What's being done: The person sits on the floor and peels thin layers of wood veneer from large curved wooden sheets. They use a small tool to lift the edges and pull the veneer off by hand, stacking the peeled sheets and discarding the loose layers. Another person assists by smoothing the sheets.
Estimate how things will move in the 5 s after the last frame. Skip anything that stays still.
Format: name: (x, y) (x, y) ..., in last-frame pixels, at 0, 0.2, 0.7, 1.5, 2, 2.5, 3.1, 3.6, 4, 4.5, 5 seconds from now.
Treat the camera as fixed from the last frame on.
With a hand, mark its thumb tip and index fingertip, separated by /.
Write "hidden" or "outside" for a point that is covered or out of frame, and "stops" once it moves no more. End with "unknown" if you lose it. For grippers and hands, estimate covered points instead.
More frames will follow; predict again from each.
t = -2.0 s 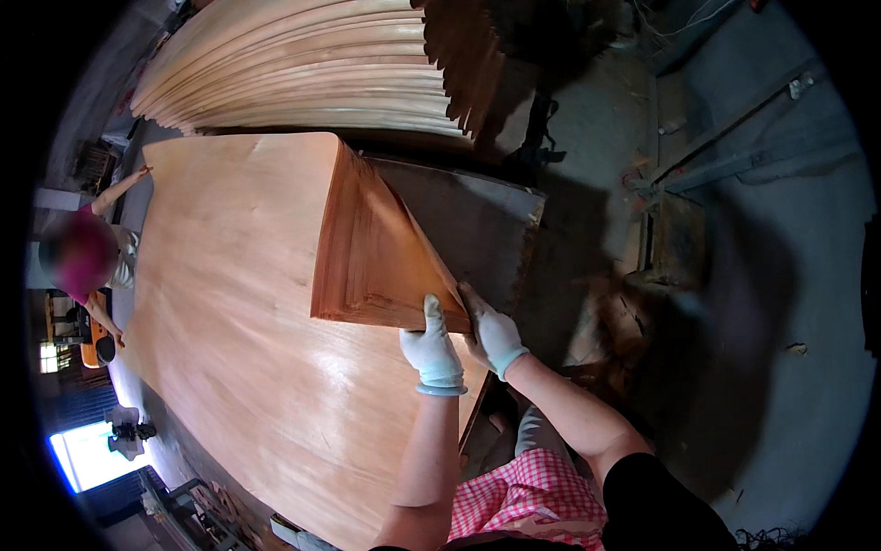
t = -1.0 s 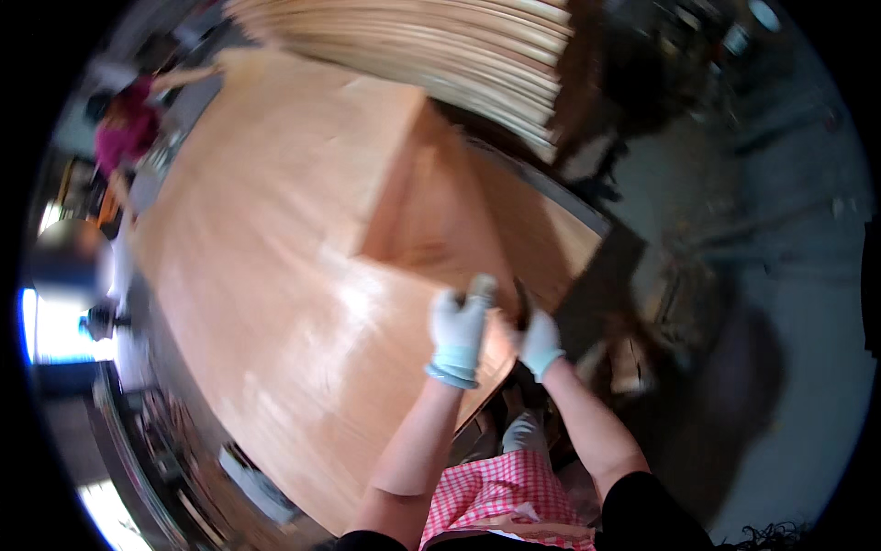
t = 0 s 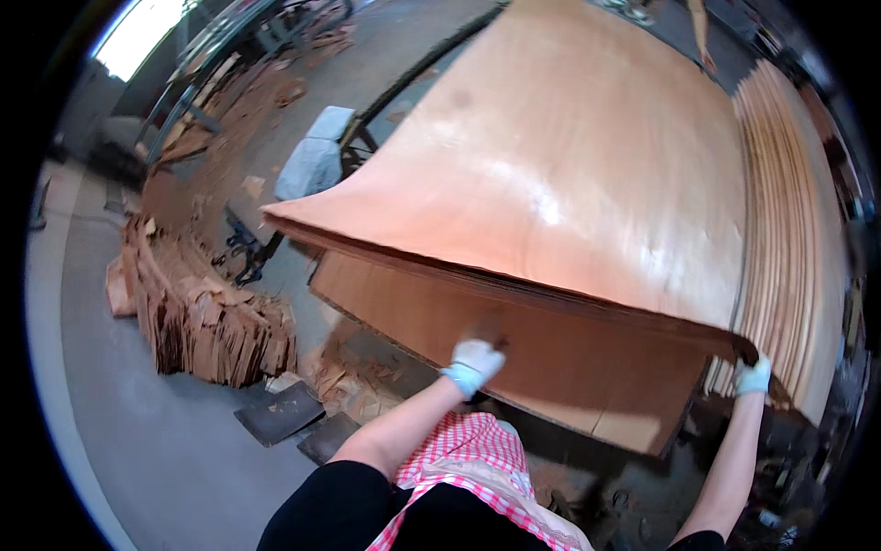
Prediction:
bundle of large wood veneer sheets: (564, 186) (556, 173) (587, 141) (614, 167) (630, 182) (587, 169) (557, 167) (568, 181) (558, 185) (549, 191) (543, 193)
left hand: (503, 347)/(491, 332) (549, 325)/(540, 289) (561, 238)/(565, 179) unknown
right hand: (751, 344)/(744, 338) (765, 354)/(759, 347) (658, 305)/(688, 290) (615, 314)/(643, 295) (631, 321)/(649, 303) (654, 254)/(685, 211) (636, 315)/(641, 304) (578, 384)/(593, 375) (554, 367)/(571, 330) (529, 213)/(531, 209) (519, 219)/(520, 214)

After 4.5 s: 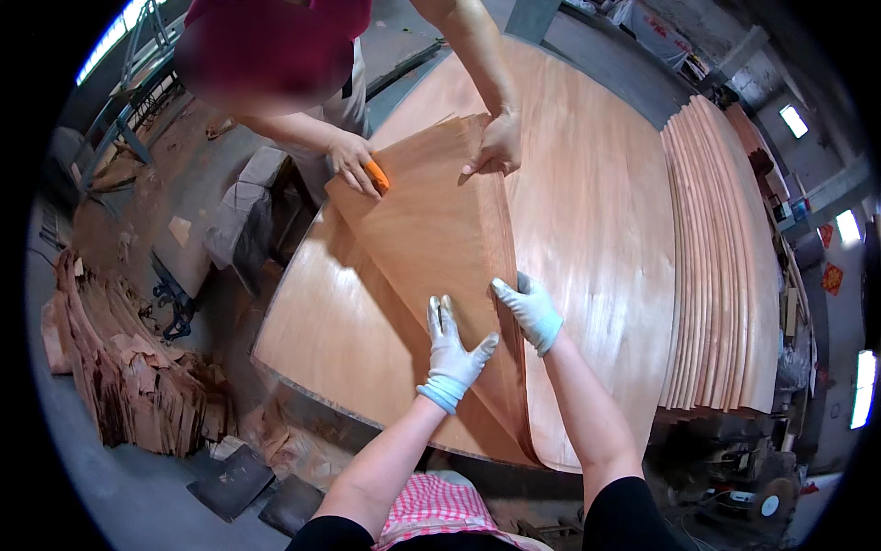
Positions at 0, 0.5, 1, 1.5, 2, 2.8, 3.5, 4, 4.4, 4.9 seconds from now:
bundle of large wood veneer sheets: (502, 248) (497, 250) (496, 253) (498, 255) (497, 251) (591, 293) (618, 308) (641, 295) (696, 330) (696, 330)
left hand: (499, 341)/(439, 299) (486, 328)/(425, 301) (465, 326)/(437, 316) (461, 342)/(409, 320) (448, 343)/(441, 334) (444, 376)/(463, 382) (545, 309)/(554, 254) (545, 231)/(544, 196) (519, 373)/(513, 351) (618, 447)/(621, 436)
right hand: (494, 282)/(493, 273) (485, 288)/(482, 279) (479, 291)/(476, 285) (474, 296)/(472, 290) (476, 294)/(471, 287) (486, 281)/(500, 249) (513, 457)/(520, 442) (509, 478)/(522, 463) (590, 484)/(590, 476) (644, 501)/(641, 500)

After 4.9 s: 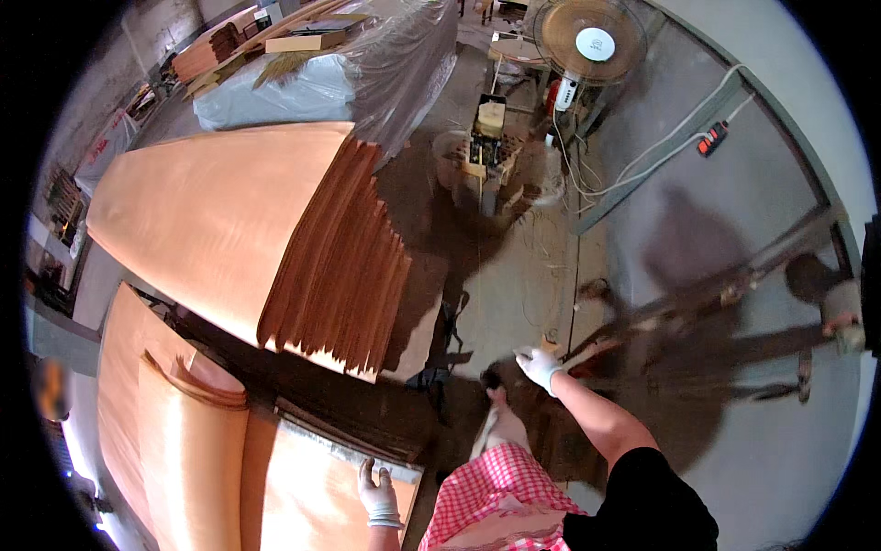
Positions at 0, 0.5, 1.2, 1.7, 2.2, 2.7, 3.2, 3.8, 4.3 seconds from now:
long strip of brown paper tape: (482, 165) (478, 168) (477, 143) (477, 168) (416, 444) outside outside outside outside
left hand: (377, 475)/(366, 466) (453, 378)/(442, 371) (478, 183)/(480, 189) (493, 262)/(491, 269) (456, 447)/(459, 451) outside outside outside outside
right hand: (507, 356)/(508, 353) (477, 197)/(485, 193) (482, 226)/(483, 234) (494, 218)/(491, 217) (461, 425)/(464, 421) (393, 525)/(403, 515) outside outside outside

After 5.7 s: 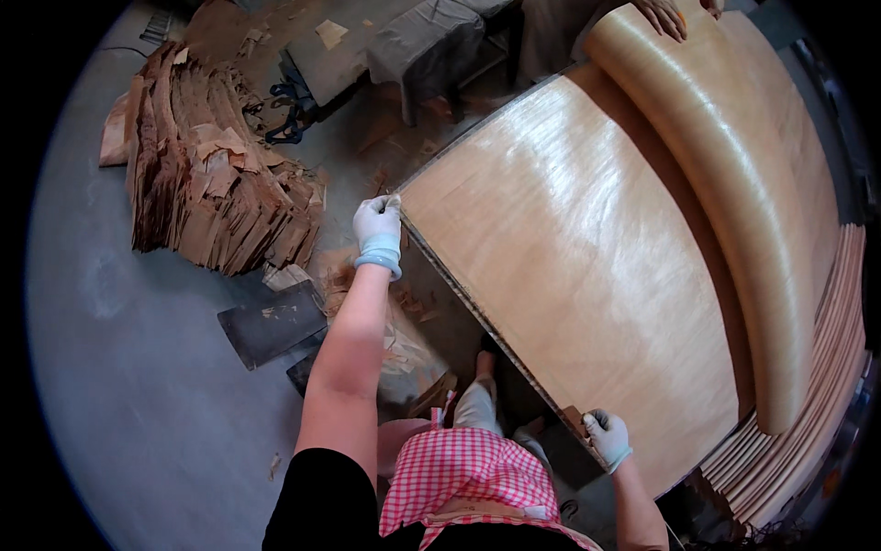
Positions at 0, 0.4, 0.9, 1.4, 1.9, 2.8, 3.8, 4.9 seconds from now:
long strip of brown paper tape: (485, 317) (484, 310) (486, 317) (491, 337) (547, 390) (570, 423) (596, 452) (582, 439)
left hand: (399, 201)/(391, 202) (404, 197)/(396, 198) (402, 199)/(393, 199) (393, 192)/(356, 182) (512, 337)/(497, 293) (523, 365)/(534, 316) (592, 442)/(617, 412) (602, 441)/(618, 412)
right hand: (585, 419)/(584, 423) (582, 415)/(582, 419) (570, 414)/(573, 419) (573, 424)/(580, 434) (563, 414)/(570, 425) (604, 462)/(606, 465) (624, 485)/(624, 485) (615, 465)/(634, 459)

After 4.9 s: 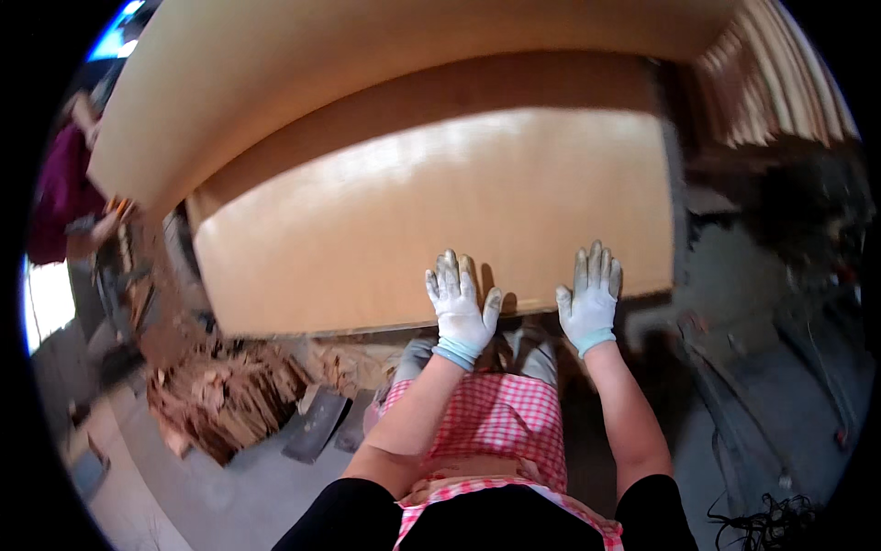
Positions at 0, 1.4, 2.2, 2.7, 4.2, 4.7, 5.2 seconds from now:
bundle of large wood veneer sheets: (344, 55) (344, 55) (344, 55) (344, 55) (301, 128) (356, 117) (439, 63)
left hand: (491, 290)/(452, 255) (275, 379)/(283, 375) (254, 295)/(241, 299) (257, 338)/(249, 345) (281, 304)/(288, 304) (244, 317)/(257, 317) (148, 306)/(158, 294)
right hand: (570, 284)/(592, 249) (331, 317)/(337, 308) (294, 300)/(278, 277) (252, 310)/(239, 297) (244, 250)/(227, 229) (389, 237)/(395, 197) (544, 329)/(523, 335)

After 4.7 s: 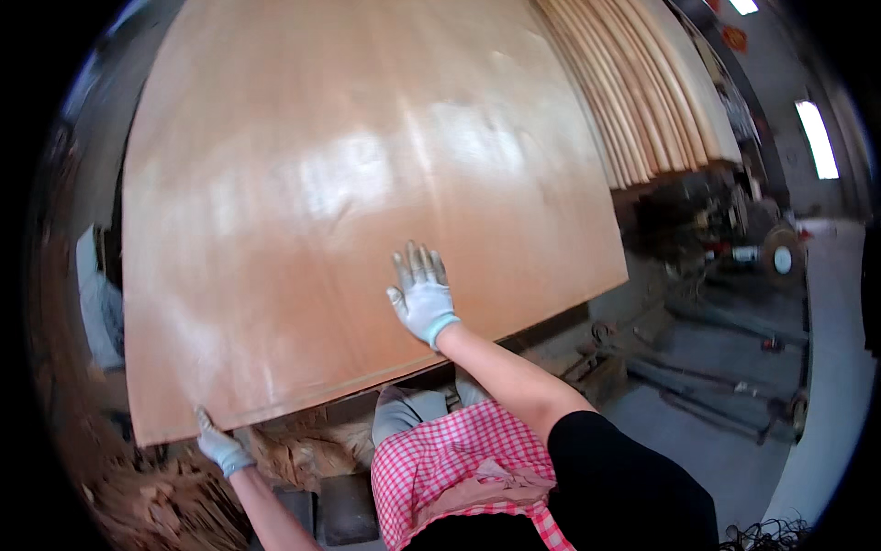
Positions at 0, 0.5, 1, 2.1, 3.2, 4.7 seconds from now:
bundle of large wood veneer sheets: (358, 179) (398, 142) (405, 117) (366, 74) (326, 116) (137, 132)
left hand: (198, 404)/(208, 406) (82, 383)/(89, 369) (171, 406)/(180, 397) (145, 406)/(153, 385) (322, 451)/(288, 418) (102, 370)/(110, 363)
right hand: (380, 296)/(385, 258) (519, 352)/(499, 364) (604, 290)/(578, 285) (606, 286)/(606, 276) (462, 308)/(481, 276) (179, 341)/(188, 323)

